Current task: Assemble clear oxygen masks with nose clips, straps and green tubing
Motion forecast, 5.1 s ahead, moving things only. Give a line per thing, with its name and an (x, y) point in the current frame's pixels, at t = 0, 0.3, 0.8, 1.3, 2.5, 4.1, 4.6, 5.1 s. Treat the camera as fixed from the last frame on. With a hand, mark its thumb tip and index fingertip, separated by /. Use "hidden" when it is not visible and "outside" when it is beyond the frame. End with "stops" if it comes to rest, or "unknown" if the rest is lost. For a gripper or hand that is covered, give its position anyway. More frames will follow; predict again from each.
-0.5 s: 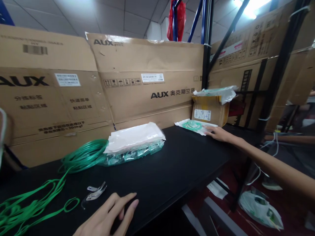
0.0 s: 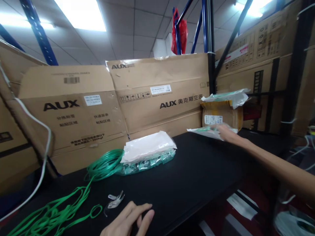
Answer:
white and clear plastic pouch: (209, 132) (189, 138) (147, 150) (149, 145) stops
coil of green tubing: (204, 130) (204, 138) (202, 164) (188, 173) (153, 203) (157, 211) (168, 212) (162, 221)
clear green oxygen mask: hidden hidden (201, 158) (196, 167) (181, 197) (184, 218) (198, 221) (196, 219)
green elastic strap: hidden hidden hidden (192, 162) (192, 162) (158, 212) (171, 211) (171, 214)

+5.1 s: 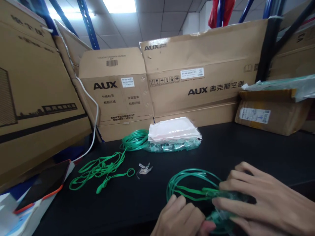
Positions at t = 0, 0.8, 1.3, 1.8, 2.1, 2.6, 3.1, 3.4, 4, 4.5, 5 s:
coil of green tubing: (196, 193) (198, 190) (188, 187) (186, 173) (142, 117) (136, 130) stops
clear green oxygen mask: (227, 205) (230, 216) (226, 178) (225, 160) (222, 160) (221, 166) (201, 167) (197, 176) (208, 156) (199, 175) (202, 181)
green elastic strap: (196, 192) (197, 195) (205, 177) (209, 168) (201, 162) (195, 161) (188, 178) (185, 172) (183, 165) (170, 167) (175, 169)
left hand: (211, 226)/(196, 229) (211, 231)/(195, 235) (194, 214)/(186, 215) (183, 181)/(188, 176) (139, 107)/(142, 109) (146, 140)/(146, 136) (186, 183)/(190, 173) (189, 189)/(196, 189) (170, 176)/(171, 183) (183, 182)/(186, 183) (190, 189)/(194, 195)
right hand: (237, 218)/(213, 204) (238, 234)/(206, 213) unknown

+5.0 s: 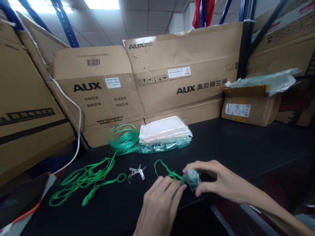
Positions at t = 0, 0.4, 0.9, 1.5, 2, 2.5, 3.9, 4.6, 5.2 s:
clear green oxygen mask: (192, 178) (202, 146) (193, 155) (175, 171) (182, 172) (182, 183) (185, 176) (181, 177) (189, 170)
green elastic strap: (166, 170) (170, 168) (101, 153) (108, 164) stops
metal nose clip: hidden hidden hidden hidden hidden hidden (181, 177) (182, 179) (158, 181)
left hand: (181, 188)/(186, 193) (179, 181)/(181, 187) (96, 152)/(96, 152) (173, 173)/(169, 161) (174, 180)/(174, 169) (175, 182)/(178, 173) (176, 185)/(181, 182) (176, 184)/(183, 189) (152, 184)/(157, 184)
right hand: (190, 192)/(183, 174) (200, 149)/(199, 143) (190, 162)/(188, 151) (201, 173)/(179, 168) (185, 170)/(183, 156) (182, 189)/(170, 164) (183, 177)/(172, 171) (182, 179)/(170, 173) (188, 172)/(184, 162)

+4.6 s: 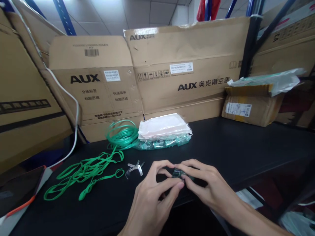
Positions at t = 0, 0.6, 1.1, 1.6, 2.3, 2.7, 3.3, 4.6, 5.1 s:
clear green oxygen mask: (180, 174) (188, 167) (193, 137) (189, 138) (188, 139) (185, 138) (188, 141) (210, 168) (195, 164)
metal nose clip: (181, 176) (156, 177) (148, 168) stops
left hand: (175, 181)/(182, 187) (151, 180)/(156, 181) unknown
right hand: (182, 176)/(169, 170) (188, 169)/(183, 159) (197, 139)/(190, 135) (189, 141)/(188, 137) (188, 139)/(186, 134) (184, 138)/(183, 134) (189, 143)/(184, 139) unknown

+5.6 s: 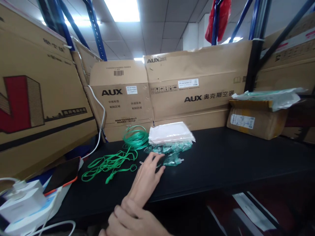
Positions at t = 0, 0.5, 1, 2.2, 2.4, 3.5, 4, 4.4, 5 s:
clear green oxygen mask: (172, 159) (170, 157) (173, 157) (177, 163) (176, 168) (175, 176) (173, 174) (169, 176) (172, 172)
metal nose clip: hidden (151, 163) (139, 169) (158, 159) (165, 163) hidden hidden hidden (161, 171)
left hand: (161, 165)/(164, 157) (148, 166)/(152, 166) (135, 170)/(142, 169) (157, 159)/(159, 158) (160, 162)/(162, 160) unknown
right hand: outside/(104, 231) (171, 164)/(166, 152) (174, 163)/(169, 155) (174, 161)/(171, 160) (173, 163)/(172, 168) (171, 173)/(172, 176) (170, 171)/(170, 174) (169, 181)/(164, 168) (170, 177)/(166, 168)

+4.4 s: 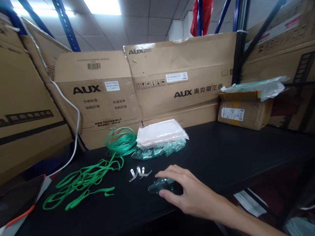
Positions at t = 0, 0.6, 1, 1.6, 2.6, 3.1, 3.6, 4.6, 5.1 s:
clear green oxygen mask: (161, 187) (165, 182) (167, 183) (166, 184) (163, 188) (163, 190) (162, 185) (168, 197) (168, 196)
metal nose clip: hidden (150, 184) (159, 182) (157, 183) (164, 187) (164, 196) (162, 189) (162, 193) (164, 196)
right hand: (161, 195)/(155, 178) (163, 190)/(158, 178) (164, 187)/(159, 182) (162, 188)/(159, 184) (162, 194)/(160, 188) (167, 194)/(170, 193) (162, 193)/(156, 177) (162, 205)/(169, 191) (162, 205)/(168, 194)

